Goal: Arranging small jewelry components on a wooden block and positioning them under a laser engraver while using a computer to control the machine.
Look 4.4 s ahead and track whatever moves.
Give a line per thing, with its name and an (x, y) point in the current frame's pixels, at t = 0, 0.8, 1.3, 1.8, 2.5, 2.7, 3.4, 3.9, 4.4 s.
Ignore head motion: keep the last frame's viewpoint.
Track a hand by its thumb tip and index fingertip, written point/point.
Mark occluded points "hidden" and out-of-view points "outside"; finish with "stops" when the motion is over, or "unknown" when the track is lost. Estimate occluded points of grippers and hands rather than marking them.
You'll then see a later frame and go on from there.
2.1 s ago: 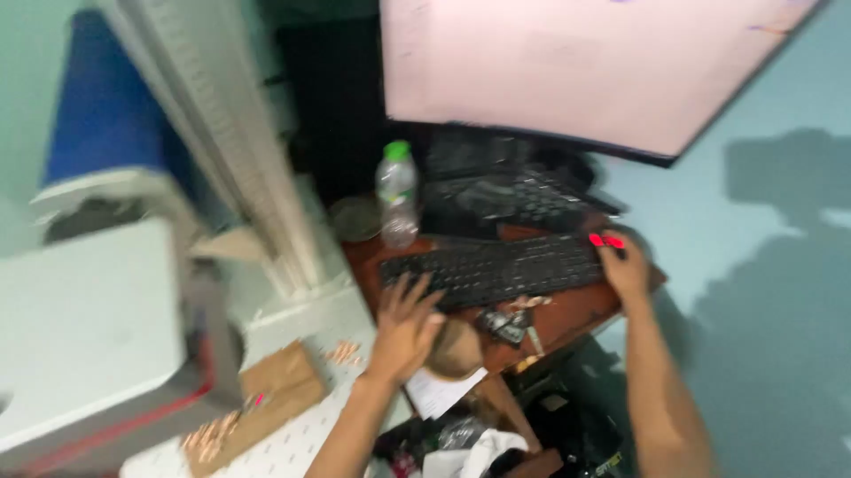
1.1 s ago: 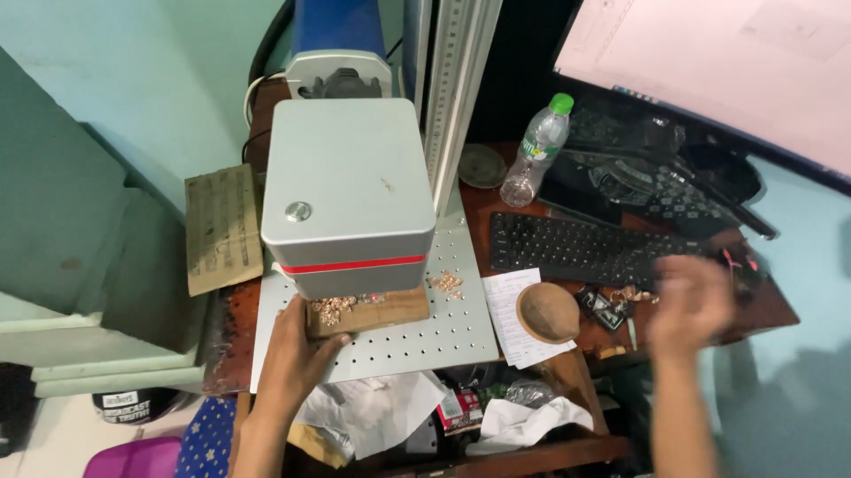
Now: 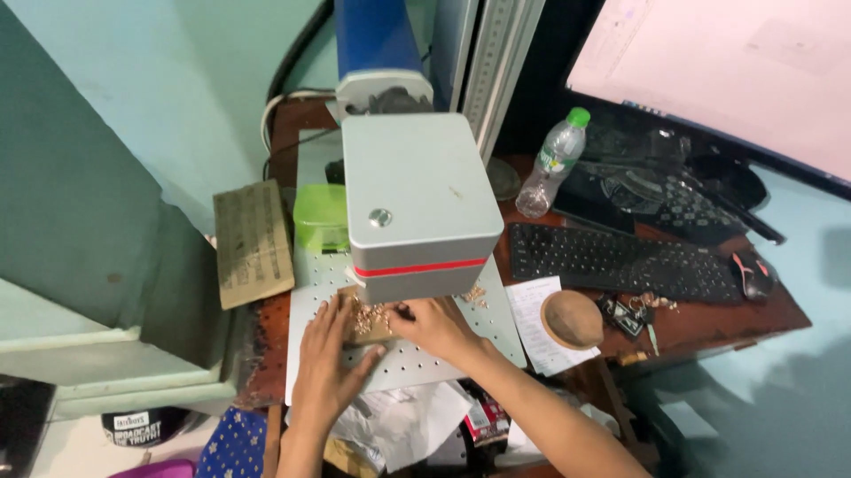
small rose-gold jewelry piece: hidden (403, 306) (399, 314) (405, 338) (405, 348) (404, 348) (413, 345) (412, 354) (412, 338)
left hand: (384, 352)/(348, 297) (383, 313)/(376, 310) (406, 330)/(401, 308) (400, 341)/(414, 364) (404, 345)/(411, 359) (402, 347)/(402, 361) (420, 364)/(405, 339) (410, 368)/(407, 349) (407, 356)/(406, 346)
right hand: (392, 316)/(390, 319) (412, 303)/(419, 303) (406, 315)/(398, 315) (415, 341)/(413, 331) (412, 345)/(411, 338) (410, 349)/(407, 340) (420, 341)/(424, 338) (423, 353)/(425, 351) (419, 334)/(415, 335)

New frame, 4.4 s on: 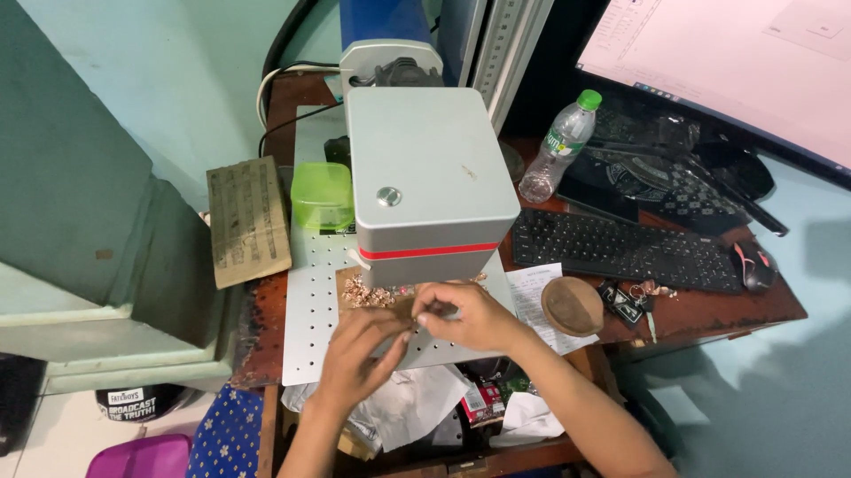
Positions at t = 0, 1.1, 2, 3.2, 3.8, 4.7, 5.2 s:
small rose-gold jewelry piece: (415, 323) (402, 289) stops
left hand: (408, 340)/(408, 330) (404, 313)/(399, 304) (377, 307)/(351, 280) (371, 328)/(331, 281) (372, 328)/(330, 282) (370, 334)/(339, 296) (370, 334)/(331, 288)
right hand: (422, 318)/(417, 319) (408, 288)/(406, 270) (412, 284)/(416, 259) (405, 272)/(412, 267) (429, 276)/(429, 253) (429, 283)/(428, 284) (409, 271)/(409, 270)

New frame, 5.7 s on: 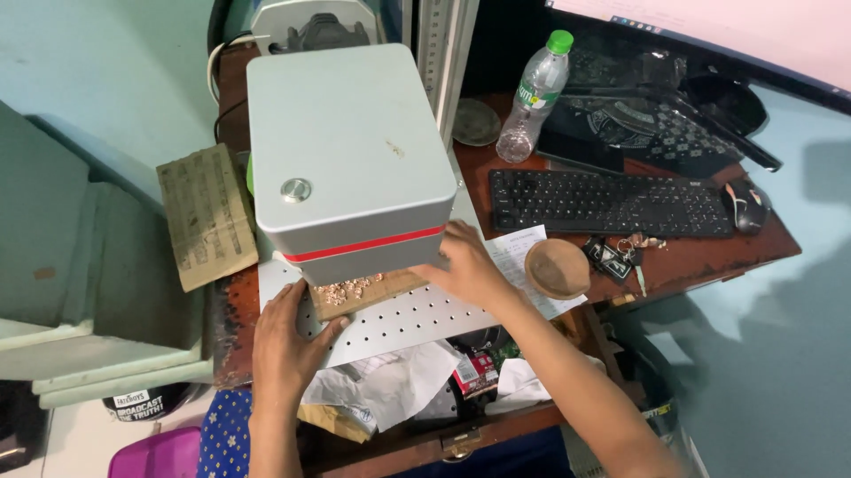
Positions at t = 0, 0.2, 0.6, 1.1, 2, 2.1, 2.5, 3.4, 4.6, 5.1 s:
wooden block: (371, 289) (379, 287) (385, 286) (383, 290) (375, 291) (379, 291) (387, 286) (382, 287) (389, 290) (391, 293)
right hand: (413, 266)/(406, 242) (425, 301)/(431, 255) (432, 291)/(429, 259) (430, 290)/(429, 260) (431, 291)/(431, 262) (432, 291)/(433, 264) (429, 291)/(431, 262) (429, 290)/(432, 261) (431, 293)/(430, 260) (434, 279)/(435, 256)

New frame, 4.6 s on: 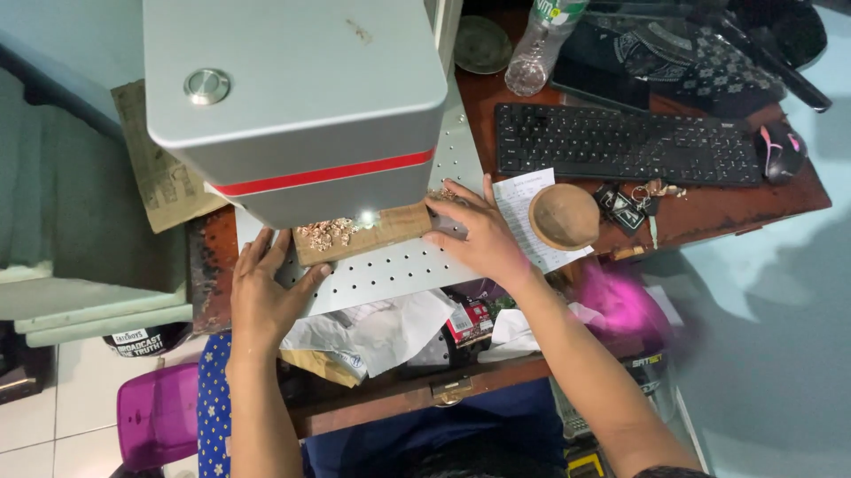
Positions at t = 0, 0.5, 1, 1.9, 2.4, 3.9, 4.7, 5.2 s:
wooden block: (363, 232) (362, 235) (326, 232) stops
small rose-gold jewelry piece: (367, 218) (367, 218) (368, 217) (412, 390) (430, 427) hidden hidden hidden
small rose-gold jewelry piece: hidden hidden hidden hidden hidden (332, 227) (354, 225) (367, 220)
left hand: (329, 271)/(284, 228) (337, 271)/(285, 225) (329, 277)/(245, 210) (412, 390)/(409, 388) (433, 436)/(431, 426) (353, 324)/(373, 316) (373, 243)/(339, 212) (373, 223)/(371, 218)
right hand: (423, 238)/(423, 202) (426, 223)/(428, 198) (364, 218)/(361, 207) (415, 380)/(408, 379) (442, 410)/(443, 414) (347, 225)/(338, 225) (360, 218)/(355, 217) (378, 220)/(380, 214)

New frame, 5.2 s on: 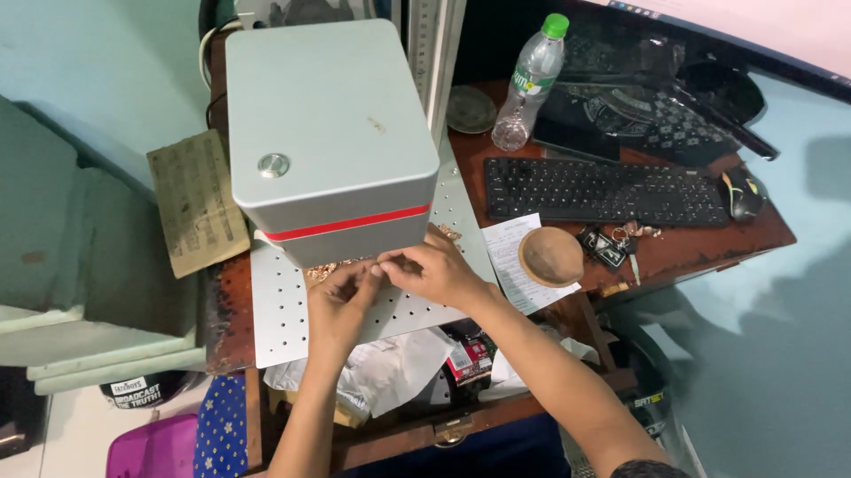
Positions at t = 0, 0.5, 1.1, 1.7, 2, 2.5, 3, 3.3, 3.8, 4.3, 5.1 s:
wooden block: (348, 271) (348, 271) (348, 271) (348, 271) (348, 271) (348, 271) (348, 271) (348, 271) (371, 279) (367, 281) (378, 276)
small rose-gold jewelry piece: (376, 266) (371, 279) (359, 261) (374, 255) (369, 258) (369, 258) (369, 258) (369, 258) (377, 263) (371, 266) hidden
left hand: (380, 269)/(378, 264) (384, 288)/(383, 289) (304, 254)/(313, 250) (294, 252)/(302, 246) (285, 252)/(293, 245) (284, 252)/(292, 246) (285, 252)/(292, 246) (325, 288)/(292, 263) (342, 310)/(289, 268) (336, 309)/(292, 272) (380, 292)/(370, 278)
right hand: (384, 266)/(386, 260) (384, 276)/(381, 277) (363, 252)/(360, 241) (426, 235)/(421, 222) (430, 246)/(425, 231) (428, 250)/(424, 232) (375, 254)/(372, 224) (392, 267)/(390, 237) (378, 254)/(392, 262) (366, 262)/(384, 257) (373, 248)/(363, 252)

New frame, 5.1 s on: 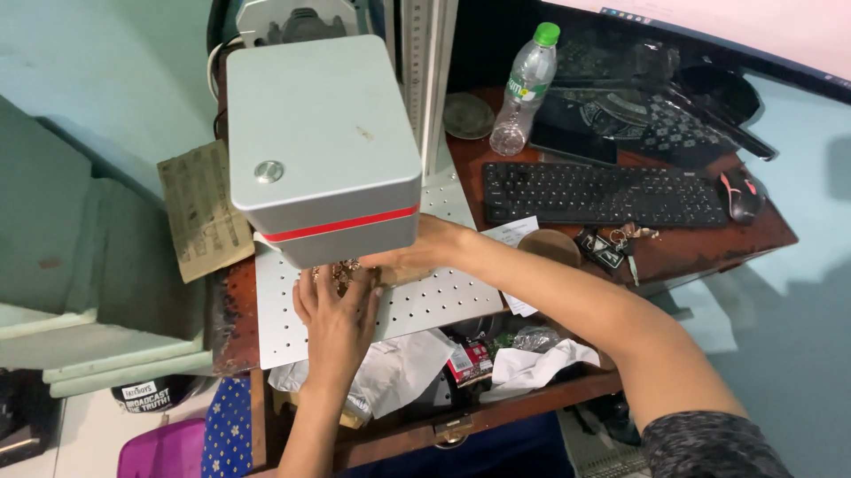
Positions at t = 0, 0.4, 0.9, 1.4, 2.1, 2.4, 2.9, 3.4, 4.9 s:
small rose-gold jewelry piece: hidden hidden hidden (373, 261) (373, 261) (373, 261) (373, 261) (373, 261) (378, 315)
left hand: (380, 291)/(370, 278) (380, 291)/(368, 280) (371, 296)/(358, 270) (345, 308)/(299, 273) (342, 304)/(301, 274) (343, 305)/(302, 275) (344, 304)/(302, 274) (344, 304)/(303, 274) (363, 343)/(356, 323)
right hand: (373, 249)/(364, 252) (368, 254)/(363, 239) (377, 249)/(379, 233) (416, 290)/(422, 243) (417, 280)/(416, 249) (417, 280)/(417, 249) (417, 282)/(417, 249) (418, 281)/(417, 250) (389, 311)/(383, 306)

